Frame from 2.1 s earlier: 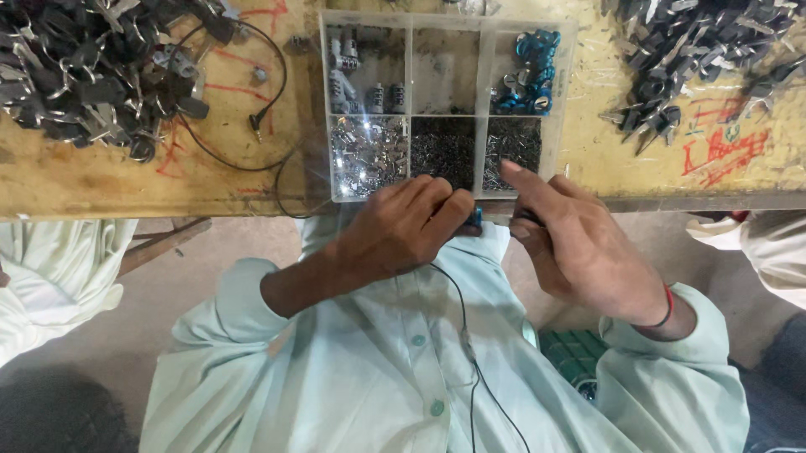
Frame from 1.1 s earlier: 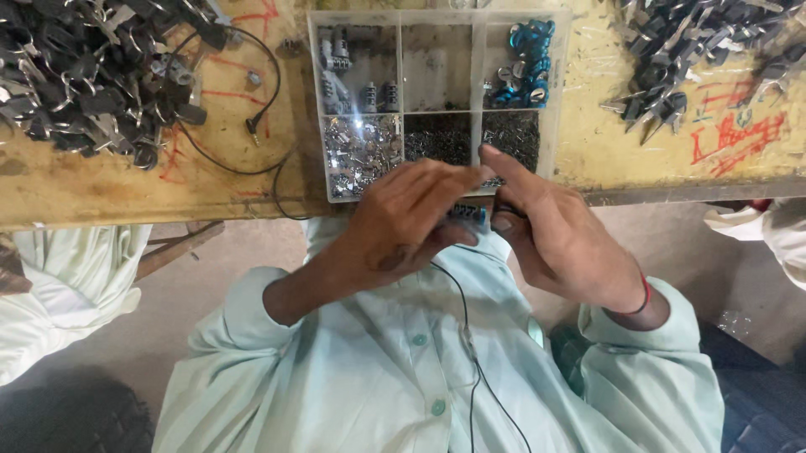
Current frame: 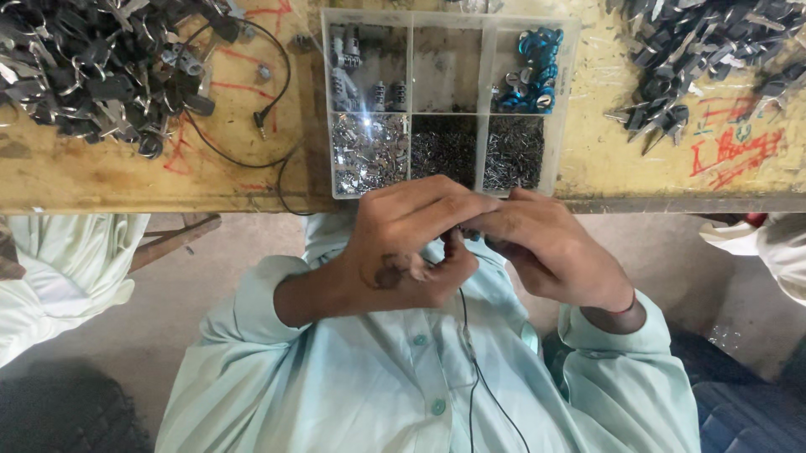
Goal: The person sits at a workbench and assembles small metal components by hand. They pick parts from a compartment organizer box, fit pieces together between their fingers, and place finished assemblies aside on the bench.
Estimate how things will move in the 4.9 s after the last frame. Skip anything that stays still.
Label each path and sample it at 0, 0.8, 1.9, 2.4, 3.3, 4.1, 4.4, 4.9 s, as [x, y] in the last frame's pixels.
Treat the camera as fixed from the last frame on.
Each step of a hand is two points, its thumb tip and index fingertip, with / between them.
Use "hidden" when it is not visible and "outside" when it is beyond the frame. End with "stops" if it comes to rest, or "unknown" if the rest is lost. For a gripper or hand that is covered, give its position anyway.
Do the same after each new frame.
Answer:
black-headed key set: [474, 234] hidden [586, 104] stops
left hand: [458, 239]/[487, 202] [466, 231]/[491, 200] [373, 175]/[369, 172] [416, 187]/[421, 175] [421, 167]/[427, 156] [438, 169]/[439, 155] [435, 166]/[436, 152] [436, 163]/[437, 145]
right hand: [504, 248]/[471, 226] [509, 245]/[473, 219] [448, 183]/[454, 172] [462, 166]/[463, 157] [455, 165]/[453, 151] [469, 160]/[469, 154] [470, 163]/[471, 162] [462, 164]/[457, 168]

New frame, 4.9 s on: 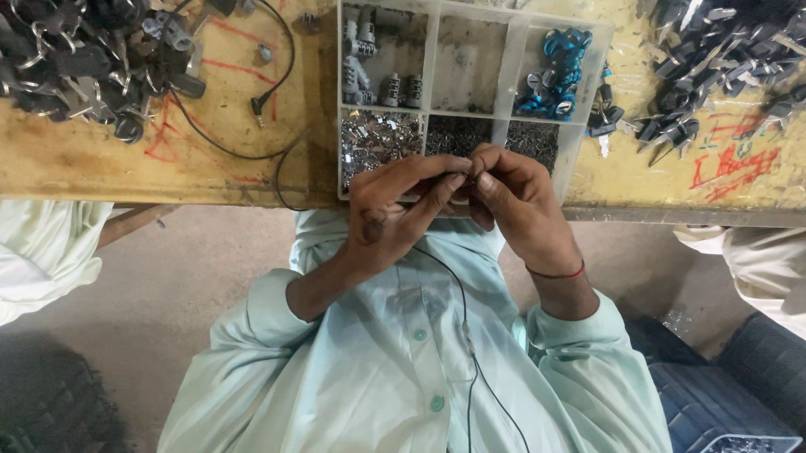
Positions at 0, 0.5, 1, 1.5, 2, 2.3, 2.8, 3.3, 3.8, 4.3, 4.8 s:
gray slotted lock cylinder: [413, 91] [413, 91] [413, 91] [413, 91] [413, 91] [413, 91] [413, 91] [413, 91] [437, 138] [460, 183] [456, 192]
left hand: [454, 177]/[458, 158] [453, 181]/[459, 164] [464, 192]/[466, 173] [459, 189]/[464, 173] [456, 185]/[458, 177] [471, 198]/[475, 191] [471, 208]/[470, 194] [443, 199]/[450, 194] [435, 195]/[443, 190] [442, 188]/[437, 188] [440, 197]/[432, 192]
right hand: [479, 176]/[472, 180] [490, 175]/[484, 175] [489, 186]/[474, 189] [483, 184]/[495, 171] [526, 174]/[534, 168] [484, 210]/[494, 199] [482, 215]/[492, 201] [458, 155]/[456, 135] [405, 94]/[389, 59] [481, 182]/[456, 162] [481, 198]/[455, 175]

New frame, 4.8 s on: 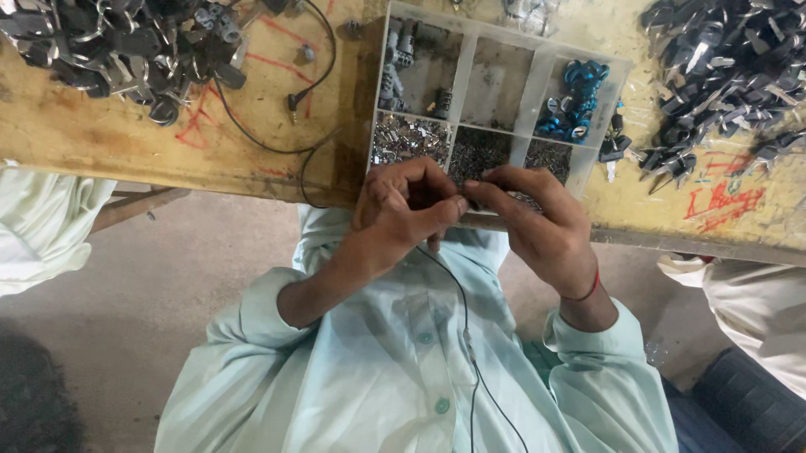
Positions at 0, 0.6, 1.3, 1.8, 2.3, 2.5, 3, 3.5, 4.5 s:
gray slotted lock cylinder: [476, 201] hidden hidden hidden hidden hidden hidden [498, 204] hidden
blue lock cap: hidden hidden hidden hidden hidden hidden hidden [505, 203] [494, 236]
left hand: [462, 204]/[453, 199] [458, 247]/[454, 229] [466, 248]/[466, 232] [469, 244]/[476, 228] [482, 218]/[487, 204] [482, 218]/[486, 205] [479, 215]/[484, 201] [481, 221]/[497, 209] [498, 243]/[515, 215]
right hand: [498, 209]/[478, 185] [409, 97]/[421, 88] [438, 94]/[444, 80] [451, 29]/[471, 18] [556, 114]/[570, 112] [557, 101]/[566, 93] [555, 83]/[558, 81] [519, 221]/[515, 194] [558, 202]/[568, 186]

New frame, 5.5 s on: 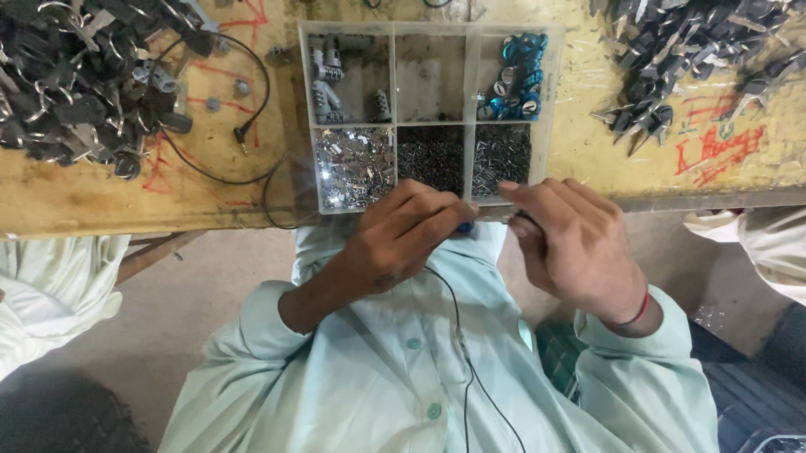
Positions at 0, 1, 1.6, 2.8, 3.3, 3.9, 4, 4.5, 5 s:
gray slotted lock cylinder: hidden [466, 216] hidden [625, 121] stops
blue lock cap: [465, 225] [475, 214] [617, 122] stops
black-headed key set: [524, 219] [494, 216] [661, 134] [653, 116] stops
left hand: [448, 225]/[465, 207] [461, 228]/[472, 191] [382, 191]/[379, 175] [395, 197]/[393, 183] [432, 186]/[435, 170] [429, 184]/[428, 171] [429, 185]/[429, 171] [424, 197]/[432, 176] [426, 204]/[426, 192]
right hand: [514, 220]/[501, 185] [510, 224]/[502, 170] [598, 115]/[589, 94] [439, 179]/[441, 169] [463, 177]/[458, 181] [459, 178]/[453, 183] [456, 179]/[447, 183] [453, 191]/[453, 187] [482, 177]/[487, 165]

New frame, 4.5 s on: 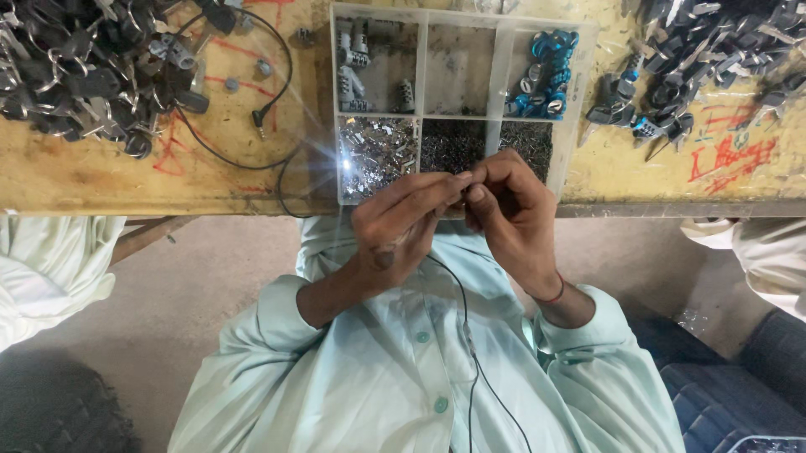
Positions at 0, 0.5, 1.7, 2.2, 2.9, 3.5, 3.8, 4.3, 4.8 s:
gray slotted lock cylinder: [407, 96] [407, 96] [407, 96] [407, 96] [407, 96] [407, 96] [407, 96] [438, 145] [469, 194]
left hand: [448, 193]/[460, 173] [448, 201]/[448, 188] [453, 203]/[453, 194] [452, 202]/[452, 193] [462, 212]/[466, 202] [453, 233]/[457, 226] [431, 216]/[434, 207] [418, 182]/[427, 172] [450, 206]/[442, 204]
right hand: [475, 189]/[476, 185] [504, 176]/[509, 165] [532, 162]/[536, 150] [530, 166]/[538, 162] [478, 220]/[483, 206] [464, 241]/[472, 229] [456, 174]/[456, 161] [428, 128]/[425, 98] [484, 190]/[464, 174]

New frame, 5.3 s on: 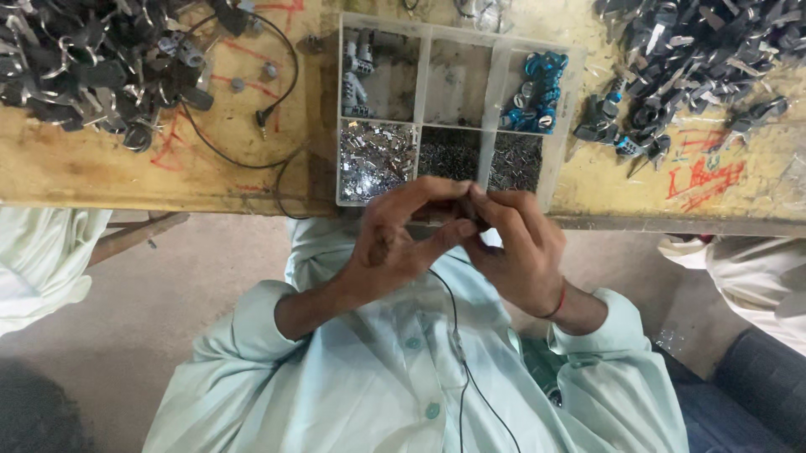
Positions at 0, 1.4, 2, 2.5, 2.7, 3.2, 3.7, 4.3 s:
gray slotted lock cylinder: [469, 209] hidden hidden hidden hidden [486, 226] [580, 291] hidden
blue lock cap: hidden [470, 213] [473, 187] [484, 204] [488, 211] [499, 228] hidden hidden
black-headed key set: hidden hidden [635, 134] [536, 214] [560, 204] [518, 223] [571, 250] hidden
left hand: [459, 224]/[457, 195] [452, 218]/[470, 193] [459, 194]/[475, 175] [482, 229]/[504, 192] [475, 222]/[494, 184] [492, 240]/[498, 205] [436, 165]/[449, 154] [379, 184]/[372, 178]
right hand: [457, 208]/[465, 187] [522, 194]/[522, 166] [615, 129]/[632, 120] [528, 201]/[538, 187] [542, 196]/[548, 174] [518, 230]/[510, 183] [602, 264]/[558, 224] [451, 187]/[457, 173]

